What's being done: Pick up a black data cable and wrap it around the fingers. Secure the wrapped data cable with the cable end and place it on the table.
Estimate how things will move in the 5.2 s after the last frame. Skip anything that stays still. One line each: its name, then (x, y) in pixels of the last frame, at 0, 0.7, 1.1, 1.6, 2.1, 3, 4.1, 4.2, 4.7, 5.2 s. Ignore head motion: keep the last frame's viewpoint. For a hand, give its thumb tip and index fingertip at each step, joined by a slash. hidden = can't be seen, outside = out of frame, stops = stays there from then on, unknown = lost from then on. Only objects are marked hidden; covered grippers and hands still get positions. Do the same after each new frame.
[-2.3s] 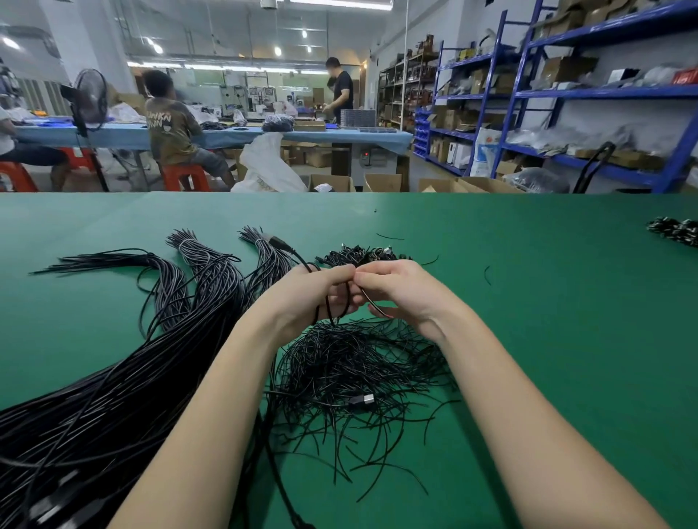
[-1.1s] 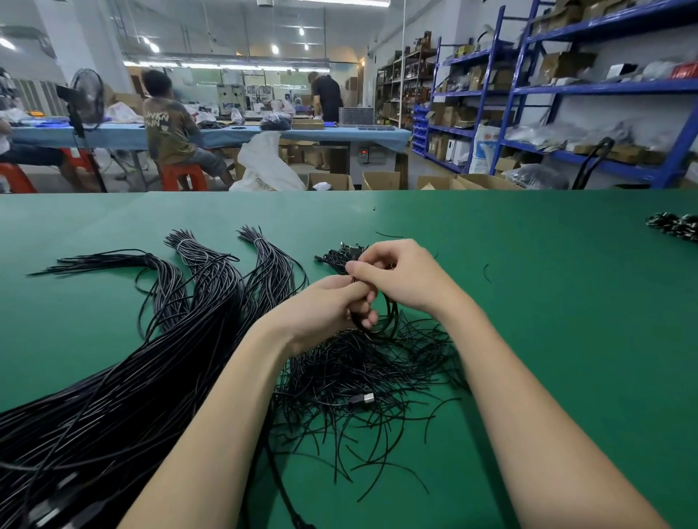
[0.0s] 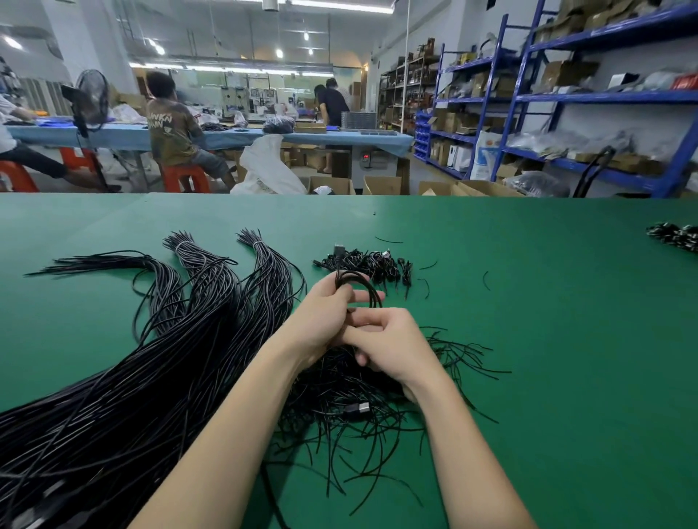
black USB data cable: (360, 288) (358, 292) (360, 285) (354, 290) (338, 301) (342, 297) (359, 310) (359, 310) (356, 317) (348, 302)
left hand: (350, 287)/(368, 282) (343, 295)/(366, 299) (361, 283)/(380, 279) (351, 285)/(367, 284) (332, 293)/(337, 281) (338, 261)/(347, 269) (375, 276)/(391, 295) (382, 283)/(391, 288) (378, 299)/(397, 305) (356, 271)/(371, 277)
right hand: (335, 336)/(334, 337) (367, 303)/(379, 307) (371, 294)/(369, 286) (363, 303)/(360, 296) (346, 330)/(341, 312) (347, 314)/(347, 318) (375, 292)/(364, 287) (377, 289)/(366, 284) (376, 286)/(367, 274) (357, 329)/(357, 331)

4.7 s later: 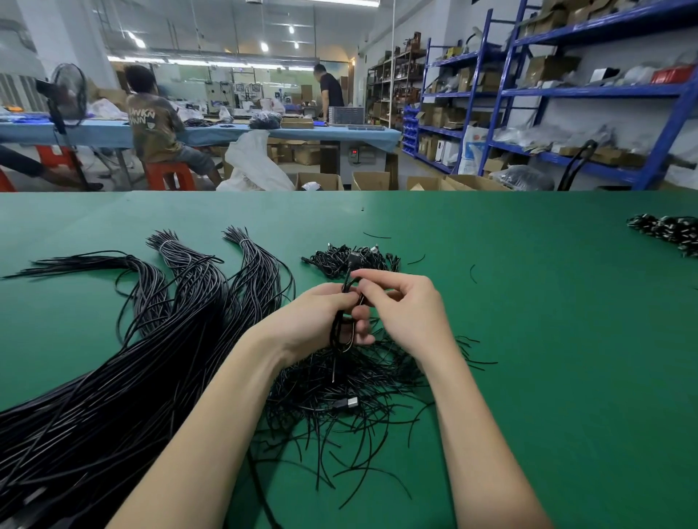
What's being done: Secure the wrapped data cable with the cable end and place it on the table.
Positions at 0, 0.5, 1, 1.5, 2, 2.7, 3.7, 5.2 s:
black USB data cable: (345, 313) (336, 298) (348, 295) (357, 324) (360, 322) (356, 314) (378, 303) (381, 301)
left hand: (366, 295)/(384, 300) (344, 267)/(358, 273) (352, 270)/(368, 281) (382, 301)/(389, 311) (380, 301)/(384, 314) (368, 293)/(392, 301) (372, 289)/(364, 292) (387, 291)/(386, 294)
right hand: (364, 281)/(355, 270) (345, 324)/(346, 326) (361, 302)/(365, 292) (359, 274)/(356, 280) (372, 268)/(368, 276) (364, 280)/(357, 286) (368, 279)/(357, 283) (384, 285)/(387, 284)

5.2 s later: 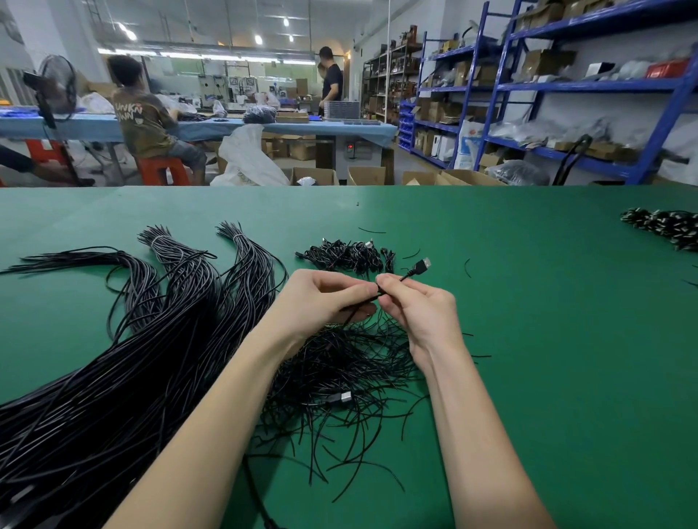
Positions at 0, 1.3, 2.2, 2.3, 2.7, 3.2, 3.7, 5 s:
black USB data cable: (374, 297) (372, 302) (337, 295) (335, 295) (329, 290) (339, 287) (362, 288) (373, 329)
black twist tie: hidden hidden hidden hidden (367, 293) (372, 290) (360, 295) (359, 317)
left hand: (380, 287)/(379, 289) (376, 288)/(381, 295) (348, 289)/(346, 283) (346, 288)/(344, 283) (337, 281)/(334, 276) (345, 283)/(342, 278) (361, 287)/(360, 280) (359, 330)/(359, 324)
right hand: (377, 281)/(380, 279) (377, 279)/(380, 279) (340, 352)/(349, 341) (341, 351)/(345, 348) (372, 290)/(372, 290) (371, 282)/(366, 278) (359, 298)/(361, 297) (363, 317)/(374, 310)

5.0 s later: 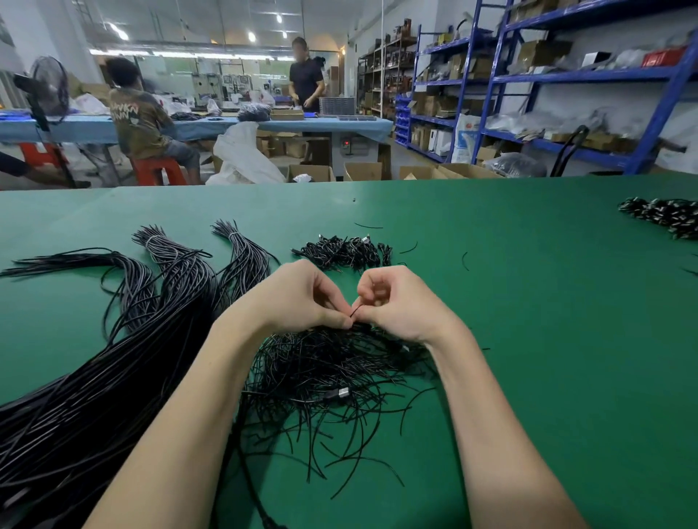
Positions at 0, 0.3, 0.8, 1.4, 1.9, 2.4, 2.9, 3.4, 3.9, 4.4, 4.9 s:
black USB data cable: (369, 325) (347, 277) (343, 289) (347, 282) (351, 282) (346, 286) (353, 283) (378, 302) (357, 280) (362, 278) (356, 290)
black twist tie: (354, 313) (346, 281) (347, 281) (354, 286) (356, 277) (348, 285) (355, 281) (359, 277) (362, 273) (368, 273) (359, 290)
left hand: (354, 327)/(354, 320) (349, 289)/(341, 285) (345, 284)/(350, 282) (355, 288)/(336, 274) (355, 278)/(345, 269) (351, 292)/(354, 290) (352, 287)/(350, 280) (360, 293)/(376, 283) (361, 279)/(360, 283) (342, 277)/(363, 268) (358, 295)/(354, 279)
right hand: (359, 313)/(369, 306) (354, 281)/(362, 278) (359, 276)/(380, 284) (354, 288)/(351, 285) (355, 280)/(353, 285) (353, 288)/(348, 287) (356, 278)/(358, 284) (374, 297)/(369, 295) (364, 275)/(363, 280) (374, 275)/(373, 276) (363, 289)/(364, 294)

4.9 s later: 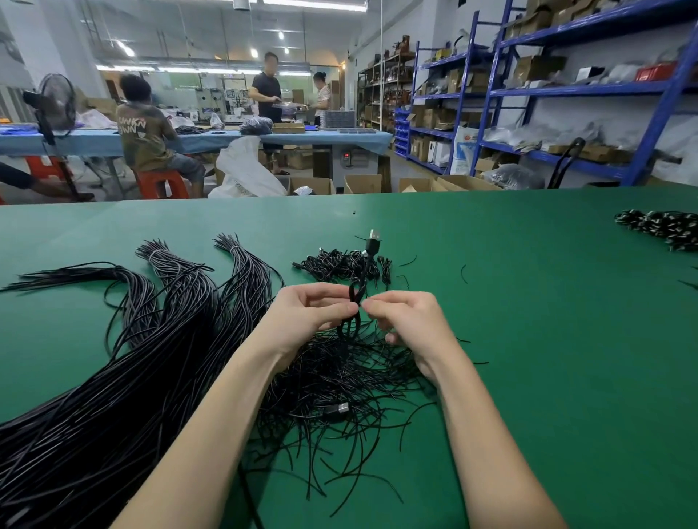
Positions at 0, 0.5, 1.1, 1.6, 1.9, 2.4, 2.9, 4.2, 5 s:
black twist tie: (359, 304) (353, 301) (356, 300) (354, 304) (355, 303) (353, 309) (347, 309) (346, 307) (348, 315)
left hand: (358, 309)/(354, 293) (350, 304)/(356, 298) (352, 307)/(361, 300) (350, 308)/(342, 294) (354, 306)/(345, 294) (356, 293)/(355, 306) (348, 301)/(348, 307) (340, 294)/(335, 292) (346, 303)/(339, 301)
right hand: (362, 303)/(363, 308) (357, 299)/(359, 297) (359, 288)/(359, 303) (358, 302)/(359, 305) (357, 298)/(360, 307) (358, 311)/(357, 316) (348, 310)/(351, 312) (351, 309)/(351, 306) (345, 317)/(354, 322)

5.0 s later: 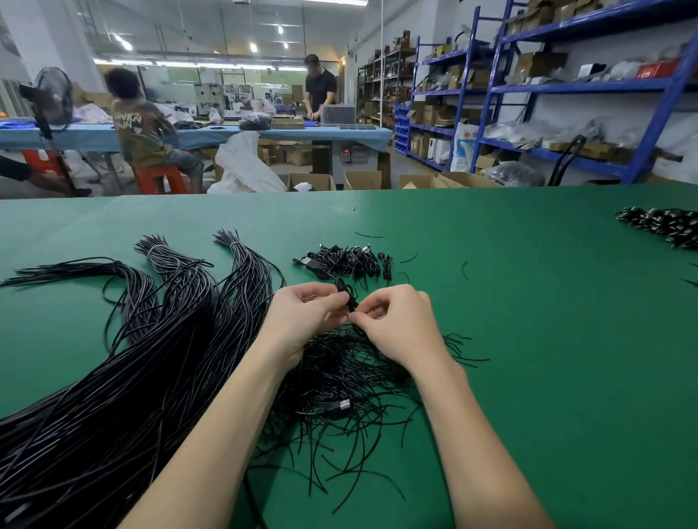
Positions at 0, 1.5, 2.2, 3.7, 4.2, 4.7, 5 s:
black USB data cable: (351, 305) (344, 299) (343, 299) (344, 291) (354, 294) (396, 288) (399, 266)
black twist tie: (350, 311) (346, 301) (345, 297) (344, 287) (354, 292) (396, 287) hidden
left hand: (348, 298)/(341, 297) (339, 291)/(340, 281) (344, 297)/(351, 296) (342, 289)/(347, 288) (348, 291)/(349, 286) (336, 295)/(344, 295) (331, 299)/(337, 304)
right hand: (347, 313)/(356, 318) (352, 307)/(356, 301) (354, 299)/(351, 290) (350, 281)/(353, 294) (357, 290)/(358, 287) (397, 291)/(402, 281) (399, 265)/(408, 256)

